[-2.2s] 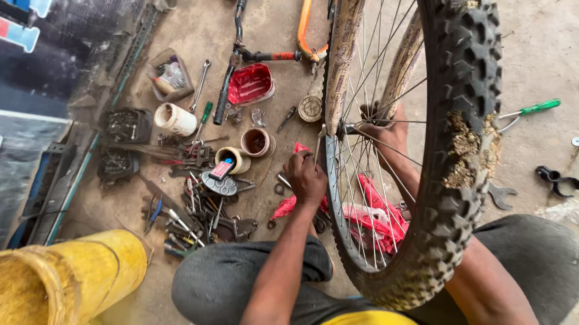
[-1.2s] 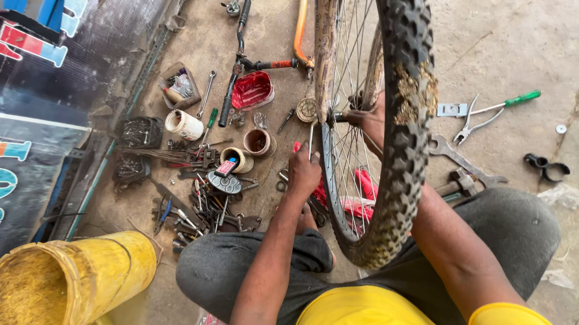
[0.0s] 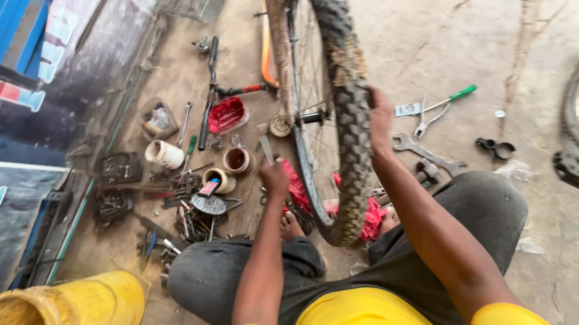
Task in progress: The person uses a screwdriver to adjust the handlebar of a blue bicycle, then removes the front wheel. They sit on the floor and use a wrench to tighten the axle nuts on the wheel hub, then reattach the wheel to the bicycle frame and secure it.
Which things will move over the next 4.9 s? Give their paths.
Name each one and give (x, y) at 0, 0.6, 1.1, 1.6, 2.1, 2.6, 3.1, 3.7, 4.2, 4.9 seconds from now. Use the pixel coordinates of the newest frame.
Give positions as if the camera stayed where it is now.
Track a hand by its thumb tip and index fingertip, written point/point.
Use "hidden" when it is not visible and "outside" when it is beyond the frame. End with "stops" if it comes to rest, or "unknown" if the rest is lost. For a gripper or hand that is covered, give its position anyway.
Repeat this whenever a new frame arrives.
bicycle front wheel with knobby tire: (330, 113) (381, 113) (335, 111) (325, 117) (322, 121) (325, 113) stops
silver combination wrench: (267, 149) (331, 248) (366, 118) (345, 141) hidden hidden hidden hidden hidden hidden
brake caliper with black cable: hidden hidden hidden hidden hidden hidden hidden outside (193, 50) (300, 23)
left hand: (280, 155)/(280, 154) (395, 250)/(389, 184) (365, 204)/(336, 175) (359, 221)/(327, 189) (355, 242)/(324, 207) (251, 71)/(253, 75) (273, 18)/(279, 22) outside/(271, 0) (192, 67)/(191, 80) unknown
right hand: (356, 96)/(361, 84) (395, 255)/(379, 181) (358, 133)/(357, 130) (339, 150)/(340, 136) (341, 144)/(334, 140) (341, 145)/(340, 140) (338, 148)/(339, 136) (342, 159)/(341, 153) (341, 154)/(337, 154) (340, 138)/(331, 142)

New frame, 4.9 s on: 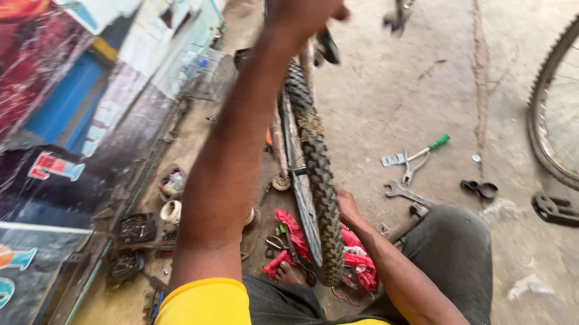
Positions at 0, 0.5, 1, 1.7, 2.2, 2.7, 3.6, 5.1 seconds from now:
bicycle front wheel with knobby tire: (312, 170) (312, 170) (312, 170) (291, 157) (269, 160) (263, 165) stops
silver combination wrench: hidden (323, 186) (322, 182) (344, 192) stops
brake caliper with black cable: (287, 100) (343, 84) (334, 84) (323, 84) (335, 106) (308, 158) (313, 155) (318, 151)
small metal nut: hidden hidden hidden hidden hidden (326, 133) (330, 133) (338, 127)
right hand: (333, 187)/(326, 191) (333, 201)/(328, 194) (326, 190)/(324, 189) (334, 88)/(341, 66) (333, 104)/(337, 107) (318, 184)/(315, 169) (335, 131)/(329, 132) (340, 124)/(339, 123)

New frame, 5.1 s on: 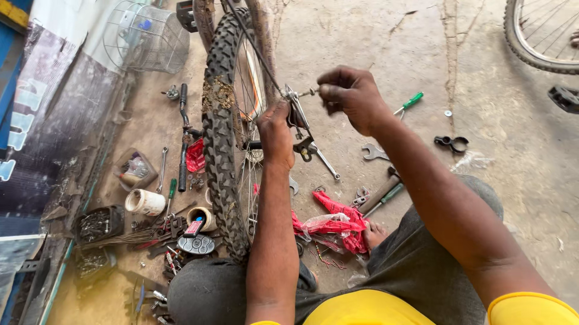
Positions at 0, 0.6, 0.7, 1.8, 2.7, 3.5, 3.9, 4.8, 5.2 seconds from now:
brake caliper with black cable: (299, 119) (300, 99) (305, 90) (236, 29) (245, 18) (242, 22) (240, 23) (238, 18) (247, 23)
small metal nut: (319, 89) (316, 72) hidden hidden hidden hidden hidden hidden hidden
left hand: (285, 104)/(293, 100) (294, 94)/(300, 94) (301, 85)/(307, 86) (260, 41)/(234, 14) (250, 15)/outside (251, 18)/outside (248, 16)/(224, 5) (240, 17)/(218, 0) (247, 23)/(228, 4)
right hand: (322, 86)/(320, 85) (327, 73)/(323, 70) (329, 69)/(324, 71) (235, 3)/(231, 5) outside/(256, 14) outside/(255, 10) outside/(253, 9) outside/(251, 5) outside/(252, 5)

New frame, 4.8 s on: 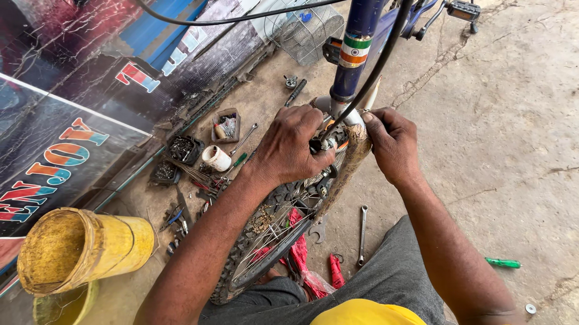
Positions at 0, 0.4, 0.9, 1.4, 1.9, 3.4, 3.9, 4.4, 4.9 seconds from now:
brake caliper with black cable: (323, 152) (330, 157) (325, 157) (327, 155) (341, 137) (347, 144) stops
left hand: (328, 148)/(315, 130) (332, 153)/(323, 135) (335, 157)/(325, 131) (335, 160)/(324, 134) (357, 137)/(336, 115) (353, 93)/(342, 88) (364, 98)/(346, 95) (363, 100)/(347, 93) (366, 106)/(346, 89)
right hand: (367, 115)/(361, 122) (369, 115)/(363, 121) (369, 115)/(364, 121) (369, 115)/(362, 122) (369, 113)/(363, 123) (358, 97)/(353, 91) (368, 92)/(361, 87) (367, 94)/(362, 90) (357, 96)/(351, 94)

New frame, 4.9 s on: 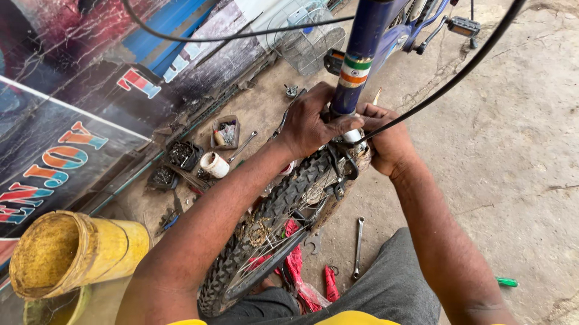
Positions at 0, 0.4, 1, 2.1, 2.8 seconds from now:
right hand: (354, 113)/(348, 110) (353, 111)/(348, 109) (360, 110)/(351, 106) (413, 121)/(406, 110) (405, 138)/(396, 131)

